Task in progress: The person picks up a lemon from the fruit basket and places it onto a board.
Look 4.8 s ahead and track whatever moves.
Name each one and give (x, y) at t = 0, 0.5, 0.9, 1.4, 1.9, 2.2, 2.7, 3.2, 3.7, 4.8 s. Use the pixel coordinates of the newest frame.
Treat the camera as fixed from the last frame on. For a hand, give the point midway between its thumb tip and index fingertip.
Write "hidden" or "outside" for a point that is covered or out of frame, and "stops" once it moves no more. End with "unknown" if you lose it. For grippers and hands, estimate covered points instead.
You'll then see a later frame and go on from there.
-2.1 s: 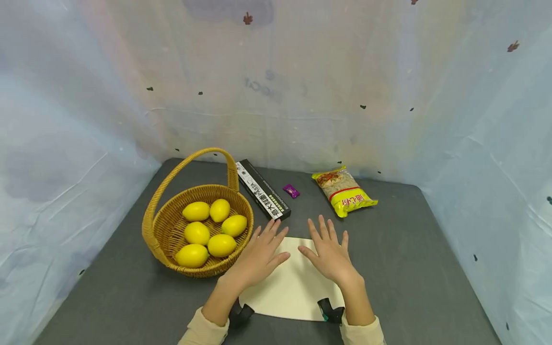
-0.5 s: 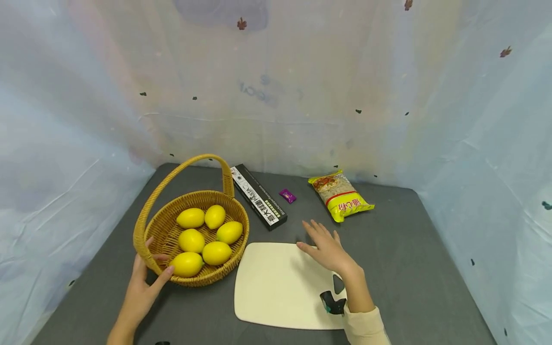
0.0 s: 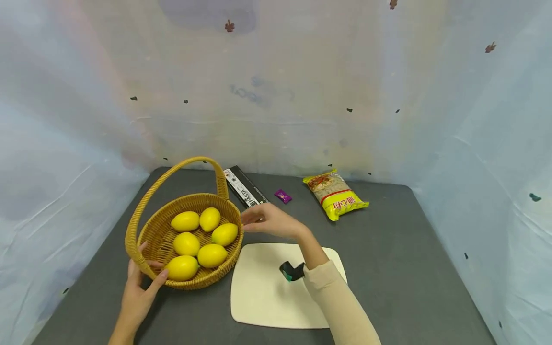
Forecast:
yellow lemon: (224, 234) (224, 234) (224, 234) (226, 241) (222, 243) (223, 244) (224, 222) (293, 236) (324, 258) (331, 267)
right hand: (236, 224) (198, 239) (206, 247) (214, 249) (218, 250) (214, 250) (212, 223) (282, 238) (313, 260) (316, 265)

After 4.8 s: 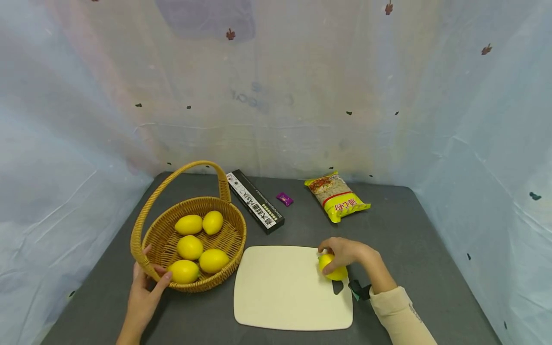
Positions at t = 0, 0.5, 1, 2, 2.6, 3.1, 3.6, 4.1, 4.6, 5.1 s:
right hand: (317, 266) (316, 266) (313, 265) (234, 220) (175, 217) (164, 225) (171, 232) (184, 235) (182, 230) (179, 226)

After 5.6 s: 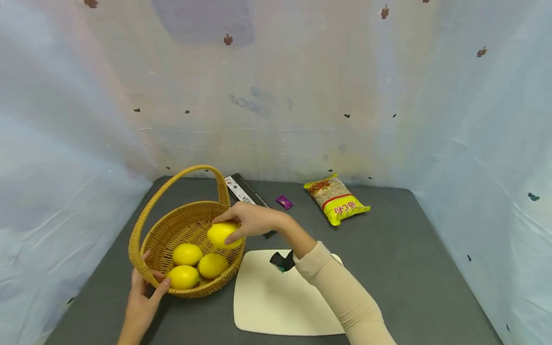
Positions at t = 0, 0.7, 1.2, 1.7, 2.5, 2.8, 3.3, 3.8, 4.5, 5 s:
yellow lemon: (224, 235) (277, 257) (293, 268) (297, 267) (300, 269) stops
right hand: (214, 235) (266, 258) (282, 269) (286, 269) (287, 273) (286, 275) (283, 271) (276, 256) (243, 236) (220, 237)

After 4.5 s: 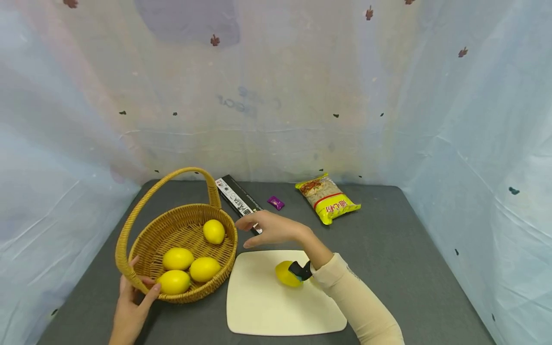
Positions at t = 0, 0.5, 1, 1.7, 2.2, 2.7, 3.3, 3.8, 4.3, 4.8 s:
yellow lemon: (214, 232) (214, 232) (214, 232) (214, 232) (214, 232) (217, 240) (220, 245) (218, 247) stops
right hand: (235, 238) (211, 240) (195, 238) (185, 233) (190, 232) (193, 238) (199, 245) (198, 248) (208, 257) (209, 257)

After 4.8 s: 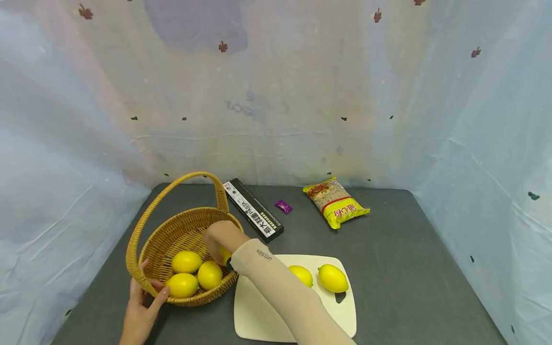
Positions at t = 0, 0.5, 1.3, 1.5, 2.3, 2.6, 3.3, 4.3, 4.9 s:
yellow lemon: (224, 254) (214, 249) (228, 249) (238, 252) (263, 269) (268, 273) stops
right hand: (217, 260) (198, 252) (214, 248) (225, 252) (250, 269) (255, 273) (255, 276) stops

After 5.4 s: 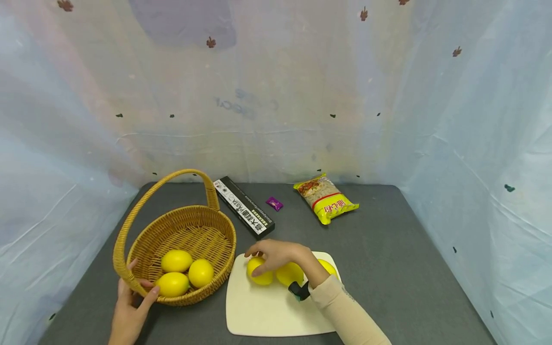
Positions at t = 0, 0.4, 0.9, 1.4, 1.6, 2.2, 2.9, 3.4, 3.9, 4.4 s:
yellow lemon: (177, 261) (177, 261) (177, 261) (177, 261) (177, 261) (177, 261) (177, 262) (183, 262) (191, 263) (186, 260)
right hand: (245, 268) (244, 254) (219, 241) (186, 240) (174, 242) (158, 252) (156, 266) (165, 270) (176, 273) (169, 268)

